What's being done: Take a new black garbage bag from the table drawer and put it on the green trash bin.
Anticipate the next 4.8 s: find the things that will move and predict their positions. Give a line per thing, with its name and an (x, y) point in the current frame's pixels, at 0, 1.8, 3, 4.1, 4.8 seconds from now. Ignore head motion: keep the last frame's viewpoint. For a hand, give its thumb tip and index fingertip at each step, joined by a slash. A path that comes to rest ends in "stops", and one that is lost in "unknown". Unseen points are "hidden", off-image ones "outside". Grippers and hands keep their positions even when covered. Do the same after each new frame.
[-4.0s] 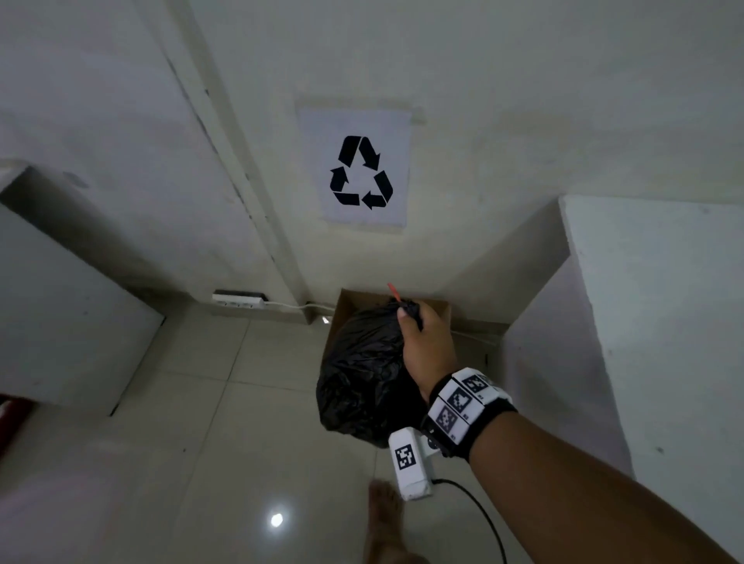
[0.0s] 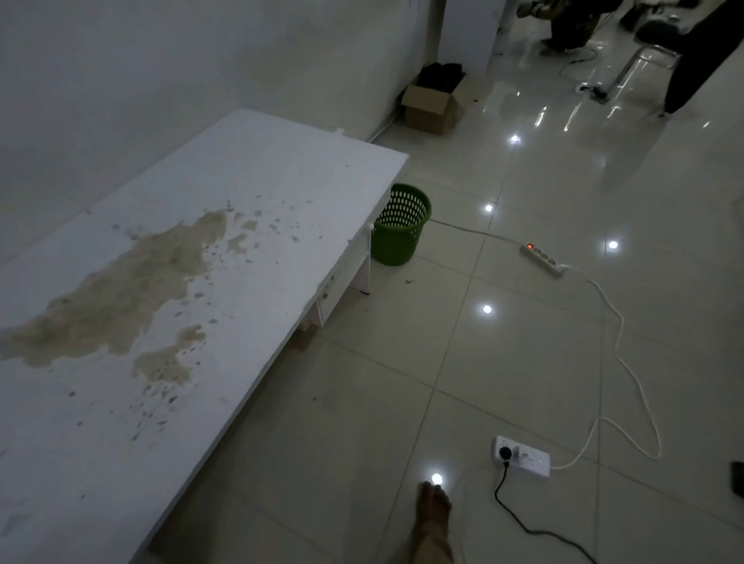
new black garbage bag: hidden hidden (388, 228) (414, 281) (422, 231)
white table drawer: (343, 277) hidden (401, 242) (374, 235) (356, 255)

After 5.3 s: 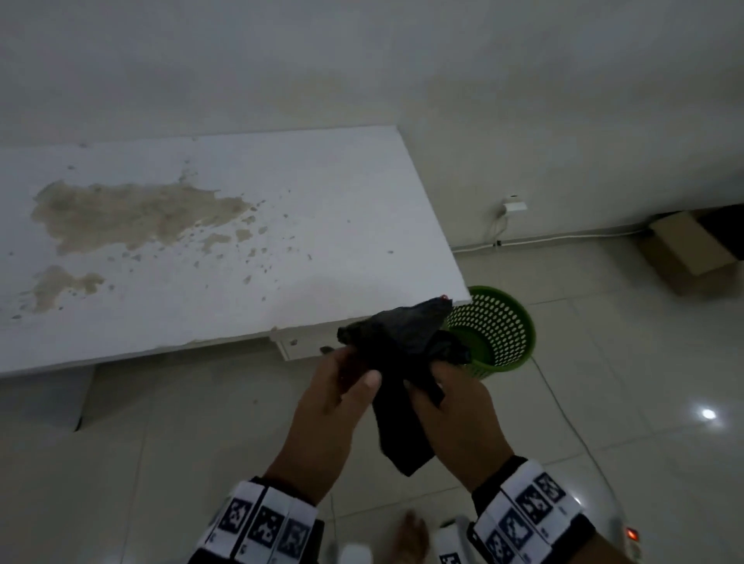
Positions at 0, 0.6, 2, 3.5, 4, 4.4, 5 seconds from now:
new black garbage bag: (401, 366) (519, 365) (674, 196) (530, 323) (502, 337) (500, 333) (500, 339)
left hand: (369, 376)/(373, 351) (513, 338)/(519, 342) (664, 153)/(683, 151) (485, 311)/(489, 314) (448, 324)/(453, 324) (474, 304)/(476, 311) (498, 303)/(494, 307)
right hand: (411, 378)/(409, 384) (568, 334)/(560, 319) (689, 153)/(672, 159) (555, 304)/(556, 310) (551, 306)/(540, 306) (527, 317)/(531, 296) (503, 319)/(499, 305)

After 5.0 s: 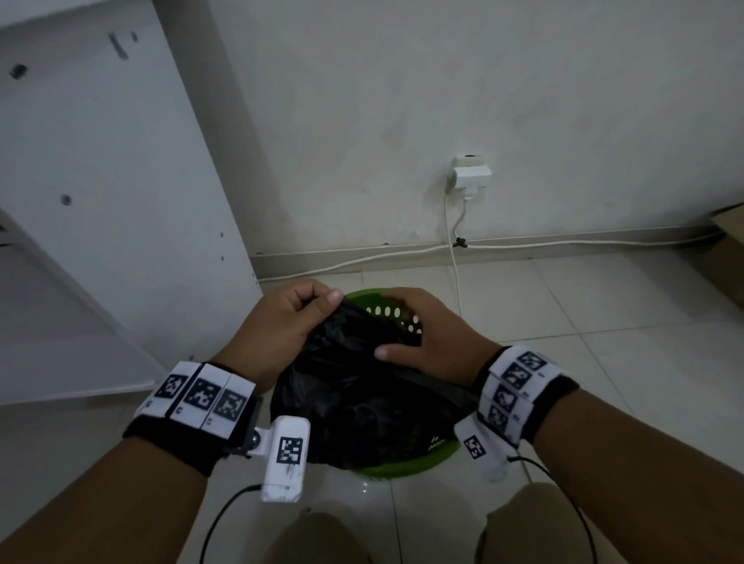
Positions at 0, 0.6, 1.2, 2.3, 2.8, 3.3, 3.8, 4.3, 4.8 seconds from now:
new black garbage bag: (360, 395) (376, 375) (380, 354) (376, 360) (372, 354) (374, 368) (374, 378) (376, 392) (372, 392)
left hand: (340, 294)/(345, 309) (279, 330)/(289, 324) (317, 307)/(310, 313) (278, 375)/(277, 380) (293, 380)/(301, 373) (274, 403)/(287, 396) (275, 367)/(287, 376) (272, 351)/(301, 359) (313, 398)/(314, 413)
right hand: (380, 343)/(383, 312) (443, 285)/(449, 278) (405, 286)/(425, 278) (466, 366)/(467, 372) (455, 358)/(454, 361) (483, 384)/(468, 373) (468, 358)/(467, 357) (455, 335)/(453, 370) (439, 380)/(438, 400)

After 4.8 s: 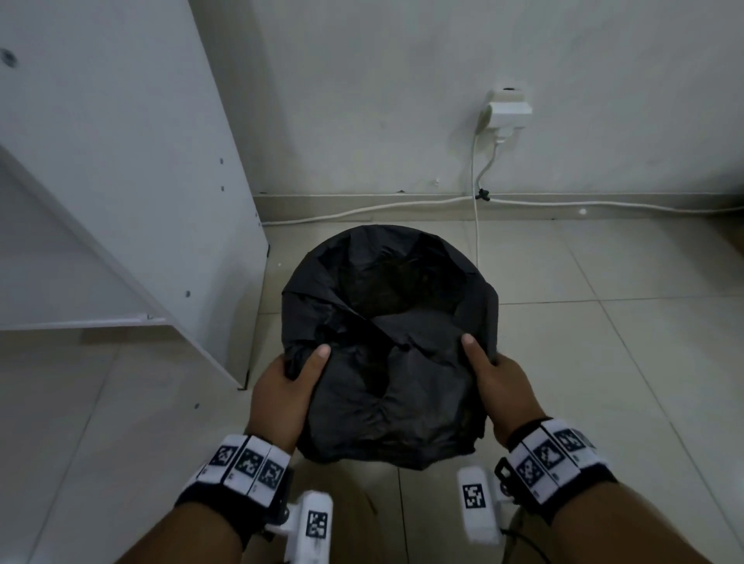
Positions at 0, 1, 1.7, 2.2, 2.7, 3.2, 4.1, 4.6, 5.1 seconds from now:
new black garbage bag: (389, 343) (386, 316) (392, 301) (391, 303) (389, 298) (391, 295) (386, 298) stops
green perforated trash bin: hidden hidden hidden (385, 345) (382, 338) (380, 331) stops
left hand: (325, 345)/(325, 361) (320, 355)/(325, 350) (343, 352)/(359, 357) (326, 373)/(331, 359) (355, 381)/(359, 398) (382, 404)/(397, 375) (364, 378)/(363, 379) (368, 385)/(366, 385) (363, 383)/(367, 392)
right hand: (464, 335)/(459, 357) (475, 347)/(454, 350) (436, 368)/(430, 362) (447, 384)/(453, 381) (392, 366)/(386, 380) (376, 386)/(375, 380) (406, 380)/(406, 381) (405, 379)/(399, 388) (408, 374)/(406, 386)

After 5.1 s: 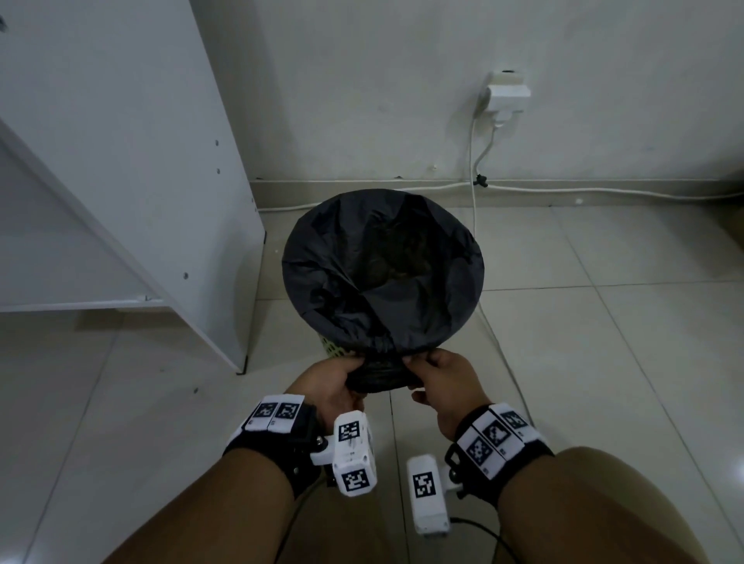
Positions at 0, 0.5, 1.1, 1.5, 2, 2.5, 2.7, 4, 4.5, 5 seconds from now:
left hand: (362, 364)/(366, 373) (352, 355)/(356, 354) (370, 366)/(380, 375) (370, 379)/(396, 382) (367, 357)/(371, 363) (365, 364)/(365, 368) (354, 360)/(359, 363) (364, 366)/(371, 370) (374, 376)/(384, 368) (376, 364)/(382, 373)
right hand: (406, 355)/(404, 366) (411, 352)/(414, 363) (385, 365)/(380, 382) (380, 363)/(372, 370) (390, 358)/(385, 370) (397, 360)/(390, 368) (403, 354)/(403, 377) (392, 361)/(388, 366) (389, 368)/(383, 370) (389, 368)/(381, 373)

